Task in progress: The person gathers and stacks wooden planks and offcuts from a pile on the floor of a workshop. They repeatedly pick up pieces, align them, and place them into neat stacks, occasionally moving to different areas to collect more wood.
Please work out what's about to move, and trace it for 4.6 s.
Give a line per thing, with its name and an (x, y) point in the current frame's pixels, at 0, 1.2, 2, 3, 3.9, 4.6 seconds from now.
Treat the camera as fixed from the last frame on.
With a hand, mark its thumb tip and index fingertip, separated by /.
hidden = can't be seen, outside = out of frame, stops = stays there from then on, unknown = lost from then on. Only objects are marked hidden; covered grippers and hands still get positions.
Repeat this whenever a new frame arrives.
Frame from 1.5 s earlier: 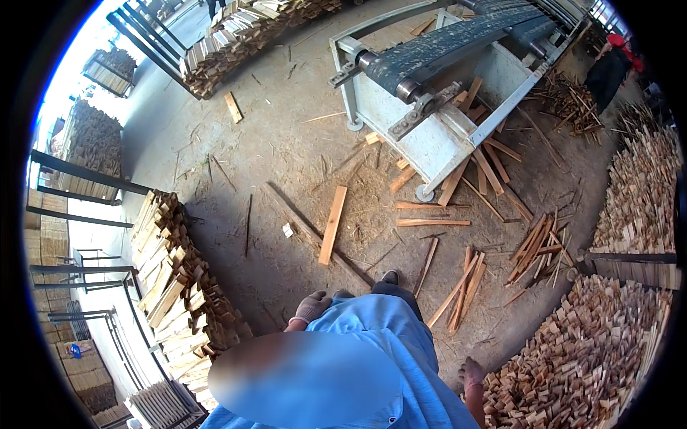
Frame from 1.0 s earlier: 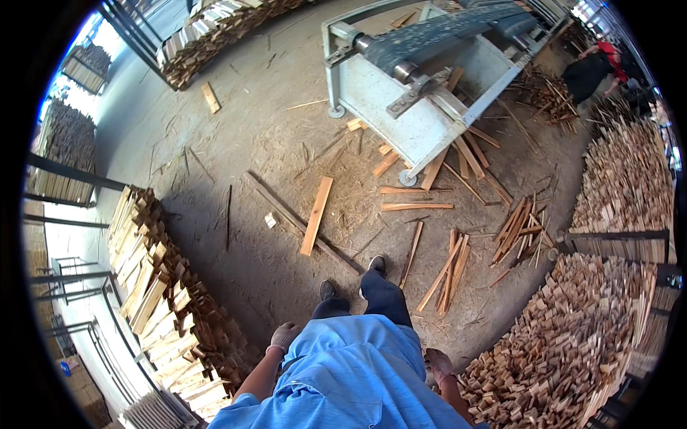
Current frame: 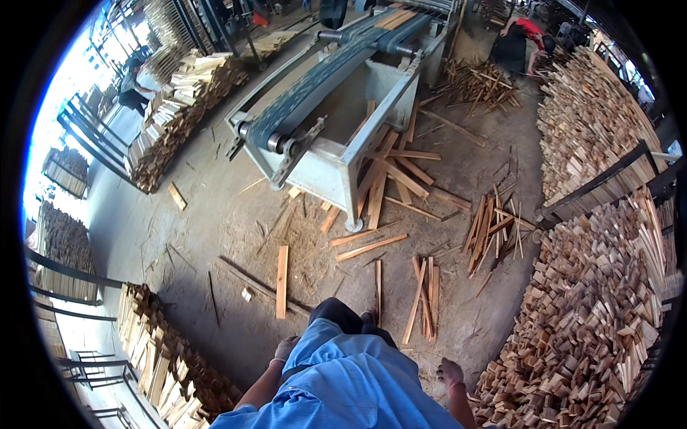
pale wooden plank: hidden hidden hidden hidden (411, 185) (439, 189)
left hand: (302, 343)/(303, 339) (337, 277)/(337, 284) (365, 277)/(364, 280) (423, 253)/(425, 255) (474, 163)/(473, 172) (445, 182)/(447, 186)
right hand: (442, 360)/(438, 364) (447, 340)/(444, 345) (487, 259)/(486, 257) (494, 147)/(494, 155) (390, 168)/(389, 175) (457, 172)/(452, 177)

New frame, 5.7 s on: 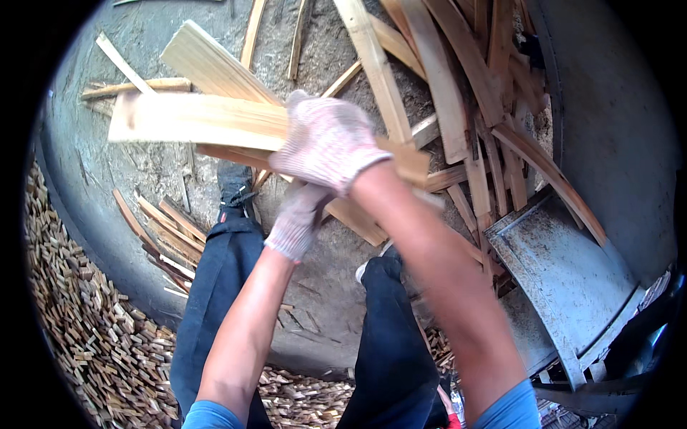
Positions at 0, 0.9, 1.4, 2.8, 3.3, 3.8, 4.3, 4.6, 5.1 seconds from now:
pale wooden plank: (231, 84) (275, 95) (275, 95) hidden hidden hidden hidden hidden hidden
light orange wooden plank: (242, 123) (292, 141) (292, 141) (292, 141) hidden hidden hidden hidden hidden
long pale wooden plank: (374, 64) (374, 64) (352, 98) (322, 169) (322, 169) (322, 169) (322, 169) (322, 169) hidden
knotty wooden plank: hidden hidden hidden (413, 202) (281, 145) (272, 149) stops
bunch of orange wooden planks: hidden hidden hidden (447, 69) (447, 69) (437, 58) (387, 170) (290, 197) (338, 160)
pair of pale and orange planks: hidden hidden hidden hidden hidden hidden (462, 149) (462, 149) (419, 156)
left hand: (338, 178)/(328, 157) (386, 130)/(356, 120) (376, 163)/(367, 168) (299, 196)/(272, 190) (295, 189)/(270, 182) (377, 191)/(349, 167) (382, 230)/(401, 225) (336, 246)/(328, 232) (333, 233)/(300, 219)
right hand: (284, 155)/(304, 125) (449, 95)/(464, 74) (352, 194)/(378, 160) (411, 220)/(425, 216) (334, 140)/(362, 112) (442, 122)/(462, 114) (345, 326)/(372, 294) (405, 239)/(436, 201) (413, 202)/(433, 189)

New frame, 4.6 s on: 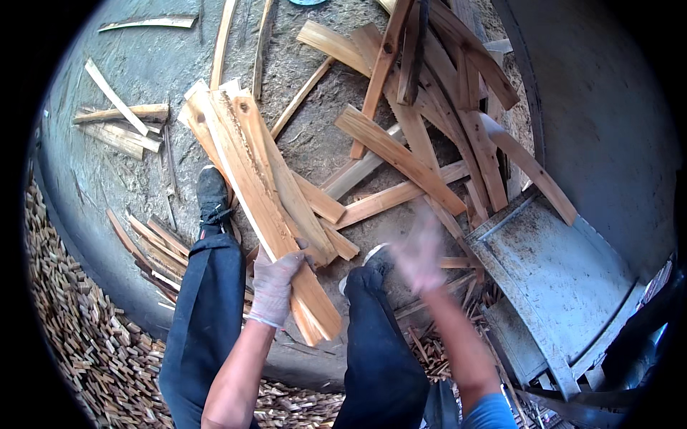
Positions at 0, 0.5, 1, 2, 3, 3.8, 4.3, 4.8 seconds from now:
bunch of orange wooden planks: (263, 209) (313, 172) stops
pair of pale and orange planks: (403, 156) (382, 164) (242, 240) (141, 205) (188, 213) (259, 142) stops
dark bark-edged offcut: (413, 51) (413, 51) (413, 51) (344, 77) (135, 128) stops
narrow wooden strip: hidden hidden hidden hidden (442, 101) (392, 108) (196, 188) (212, 191)
pale yellow wooden plank: (338, 48) (338, 48) (338, 48) (338, 48) (338, 48) (365, 77) (379, 74) (379, 74)
left hand: (304, 257)/(298, 243) (307, 244)/(277, 230) (280, 248)/(281, 246) (238, 219)/(248, 234) (234, 208)/(246, 207) (335, 257)/(310, 224) (210, 193)/(211, 191) (158, 195)/(144, 187)
right hand: (380, 249)/(411, 210) (389, 212)/(410, 197) (330, 231)/(333, 215) (325, 117)/(346, 113) (398, 205)/(429, 172) (422, 124)/(432, 114) (285, 148)/(315, 96) (458, 70)/(488, 70)

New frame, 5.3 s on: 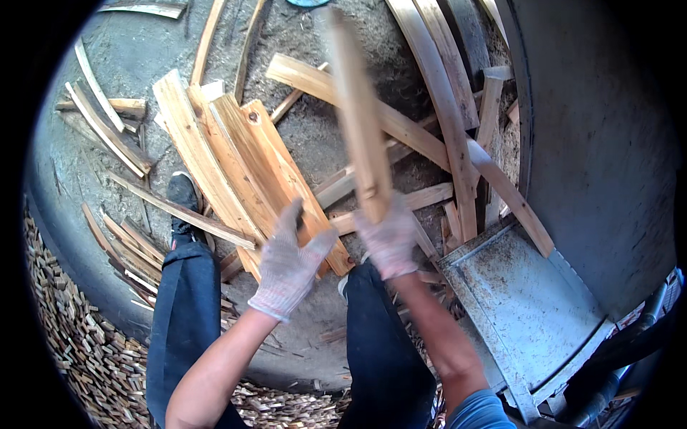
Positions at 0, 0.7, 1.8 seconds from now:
bunch of brown wooden slats: (360, 123) (257, 145) (269, 154)
long tan wooden plank: (445, 107) (412, 105) (260, 224)
pale yellow wooden plank: (381, 116) (381, 116) (238, 175)
reddish-brown wooden slat: (513, 198) (513, 198) (502, 183)
left hand: (324, 234)/(297, 200) (313, 231)/(313, 197) (268, 230)/(251, 220)
right hand: (358, 212)/(381, 193) (422, 166)/(445, 143) (510, 204)/(518, 197)

